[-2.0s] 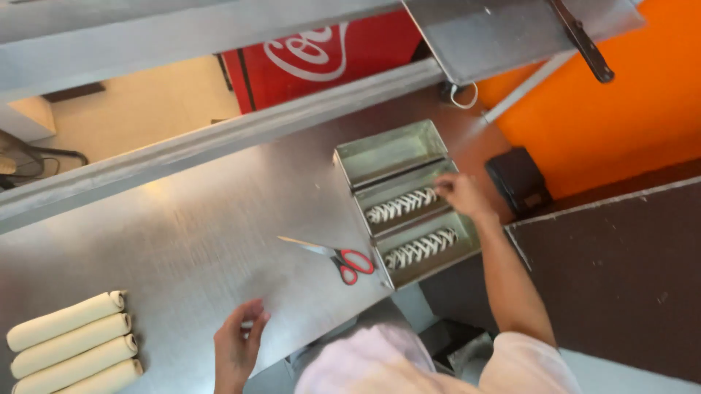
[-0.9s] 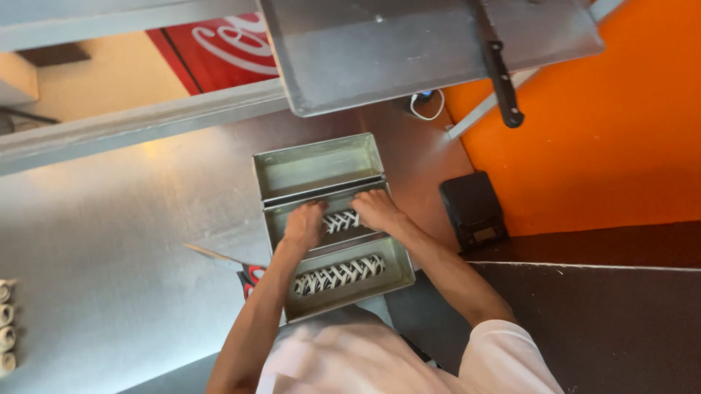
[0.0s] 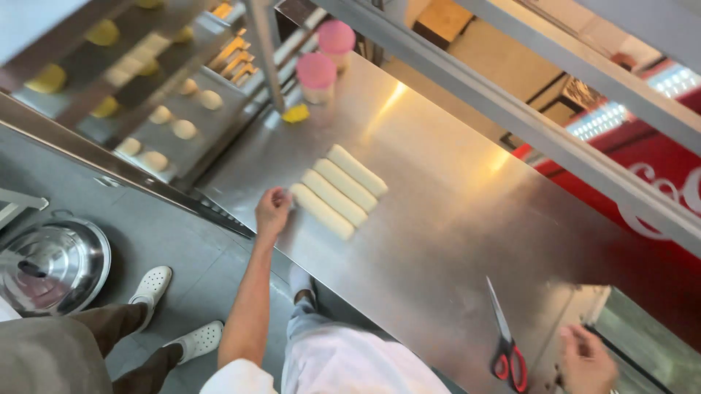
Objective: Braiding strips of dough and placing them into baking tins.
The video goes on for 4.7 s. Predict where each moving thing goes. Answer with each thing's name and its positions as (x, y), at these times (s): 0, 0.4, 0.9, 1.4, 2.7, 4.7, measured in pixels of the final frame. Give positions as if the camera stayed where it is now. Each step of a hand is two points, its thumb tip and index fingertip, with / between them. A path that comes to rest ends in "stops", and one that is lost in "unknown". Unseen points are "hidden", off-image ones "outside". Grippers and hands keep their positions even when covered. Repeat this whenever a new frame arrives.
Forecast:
rolled dough log with dark filling: (322, 212) (284, 213) (373, 263) (369, 276) (385, 279) (390, 283)
left hand: (290, 195)/(283, 190) (270, 210)/(256, 195) (368, 264)/(357, 241) (343, 267)/(355, 259) (348, 280)/(361, 249) (364, 281)/(374, 266)
right hand: (567, 329)/(573, 327) (336, 246)/(335, 227) (386, 287)/(394, 264) (389, 301)/(385, 276) (404, 310)/(427, 283) (443, 294)/(457, 281)

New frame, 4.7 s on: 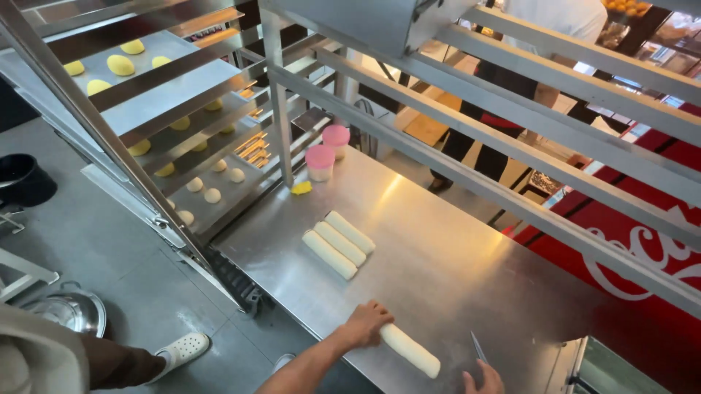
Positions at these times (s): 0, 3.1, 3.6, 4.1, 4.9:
red-handled scissors: (482, 356) hidden hidden outside (525, 334)
rolled dough log with dark filling: (409, 348) (375, 323) (379, 324) (408, 353) (415, 345)
left hand: (382, 339)/(392, 324) (371, 335)/(371, 311) (375, 334)/(374, 308) (379, 333)/(388, 326) (398, 351)/(412, 333)

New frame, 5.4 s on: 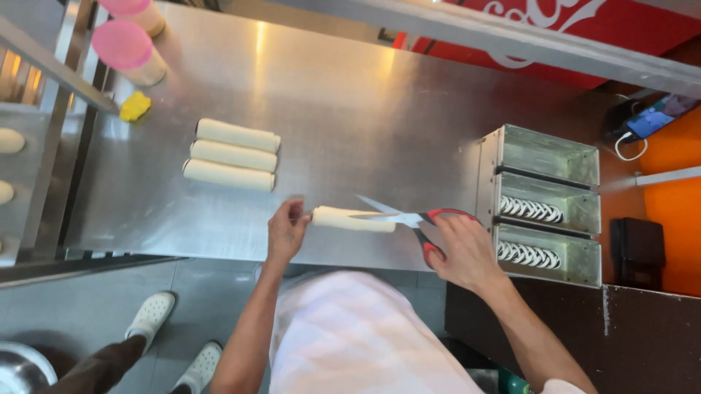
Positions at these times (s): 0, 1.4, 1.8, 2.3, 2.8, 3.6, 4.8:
red-handled scissors: (410, 219) (338, 213) (352, 207) (360, 221) (347, 209) (361, 223) (387, 225)
rolled dough log with dark filling: (354, 219) (338, 221) (349, 221) (345, 223) (340, 221) (341, 219) (352, 221)
left hand: (308, 217)/(301, 201) (305, 213)/(302, 195) (304, 211)/(306, 205) (307, 225)/(305, 218) (302, 220)/(303, 209) (310, 220)/(309, 202) (313, 239)/(314, 234)
right hand: (428, 250)/(433, 217) (361, 235)/(355, 214) (383, 219)/(373, 208) (383, 249)/(377, 222) (372, 225)/(365, 210) (383, 251)/(380, 225) (408, 253)/(407, 222)

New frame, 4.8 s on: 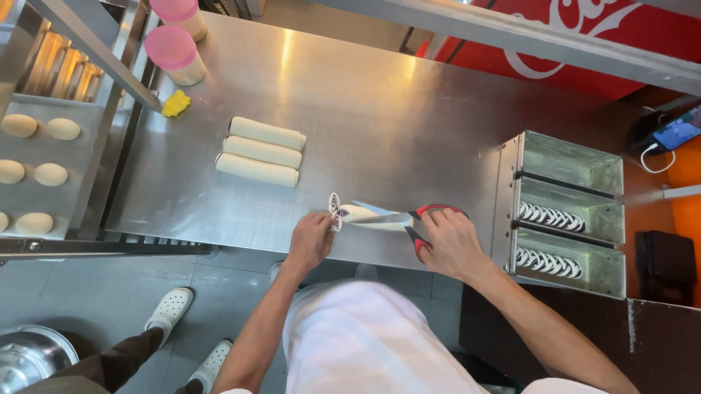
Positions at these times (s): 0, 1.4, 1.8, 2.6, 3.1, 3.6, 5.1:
red-handled scissors: (404, 219) (411, 214) (396, 218) (413, 204) (400, 220) (395, 207) (428, 213)
left hand: (331, 233)/(333, 227) (334, 201)/(339, 196) (334, 232)/(339, 199) (344, 224)/(348, 209) (339, 233)/(340, 231) (348, 213)/(349, 194) (352, 239)/(354, 219)
right hand: (424, 247)/(424, 217) (430, 241)/(431, 214) (412, 245)/(411, 219) (435, 230)/(433, 209) (416, 248)/(415, 221) (419, 222)/(413, 211) (448, 244)/(453, 212)

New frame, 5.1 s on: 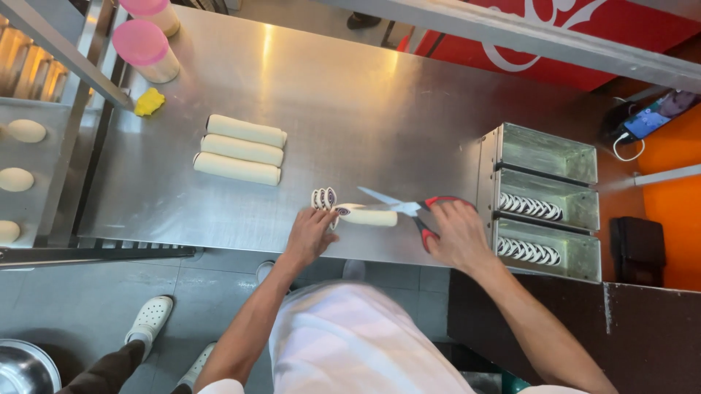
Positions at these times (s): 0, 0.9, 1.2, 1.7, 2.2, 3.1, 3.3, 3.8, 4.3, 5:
red-handled scissors: (409, 208) (386, 202) (410, 214) (389, 216) (409, 201) (392, 208) (407, 200) (406, 221) (398, 216) (413, 200)
left hand: (334, 237)/(336, 217) (340, 218)/(341, 196) (330, 201)/(333, 185) (327, 231)/(334, 198) (336, 219)/(345, 201) (348, 223)/(349, 203) (343, 209)/(346, 200) (344, 222)/(348, 201) (340, 226)/(351, 199) (343, 220)/(352, 203)
right hand: (429, 238)/(432, 207) (411, 214)/(404, 204) (428, 242)/(429, 216) (407, 244)/(405, 218) (433, 221)/(429, 206) (412, 223)/(407, 208) (432, 214)/(426, 204) (422, 249)/(422, 223) (417, 242)/(416, 215) (439, 215)/(433, 204)

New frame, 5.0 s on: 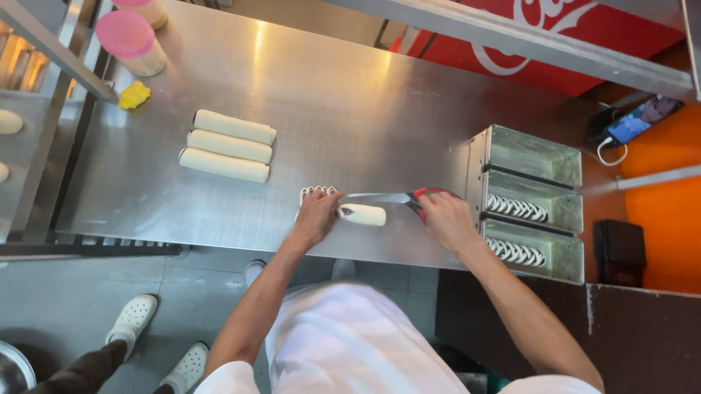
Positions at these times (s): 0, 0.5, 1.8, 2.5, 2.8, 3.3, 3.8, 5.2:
red-handled scissors: (403, 198) (404, 222) (412, 216) (406, 201) (429, 212) (409, 217) (424, 200) (428, 221)
left hand: (333, 218)/(342, 200) (338, 229)/(340, 220) (343, 214)/(348, 196) (345, 210)/(353, 199) (340, 231)/(345, 224) (354, 227)/(356, 213) (349, 203)/(352, 189) (355, 229)/(356, 221)
right hand: (428, 214)/(422, 202) (426, 248)/(424, 222) (430, 241)/(429, 215) (430, 215)/(423, 207) (446, 239)/(450, 213) (428, 243)/(427, 216) (445, 223)/(445, 203) (446, 249)/(450, 220)

